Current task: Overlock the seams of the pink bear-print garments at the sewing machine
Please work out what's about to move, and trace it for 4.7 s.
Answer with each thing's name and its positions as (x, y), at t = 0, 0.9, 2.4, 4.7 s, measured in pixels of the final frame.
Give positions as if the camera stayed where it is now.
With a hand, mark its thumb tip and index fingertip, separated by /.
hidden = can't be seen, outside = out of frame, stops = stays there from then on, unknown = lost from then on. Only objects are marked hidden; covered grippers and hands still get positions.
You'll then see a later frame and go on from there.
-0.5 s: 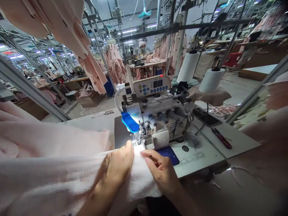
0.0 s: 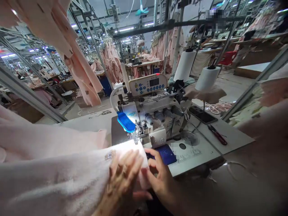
pink bear-print garment: (68, 177) (75, 186) (78, 174) (70, 179)
left hand: (141, 170)/(140, 152) (142, 200)/(146, 188) (121, 162)/(135, 145) unknown
right hand: (143, 163)/(143, 148) (147, 195)/(154, 212) (146, 155)/(142, 153) unknown

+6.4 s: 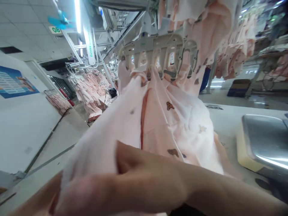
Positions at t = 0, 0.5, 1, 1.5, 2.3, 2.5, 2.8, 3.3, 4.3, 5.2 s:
pink bear-print garment: hidden (75, 132) (167, 125) (162, 125) (194, 125) (196, 124) (200, 124) (220, 129) (211, 127) (242, 136)

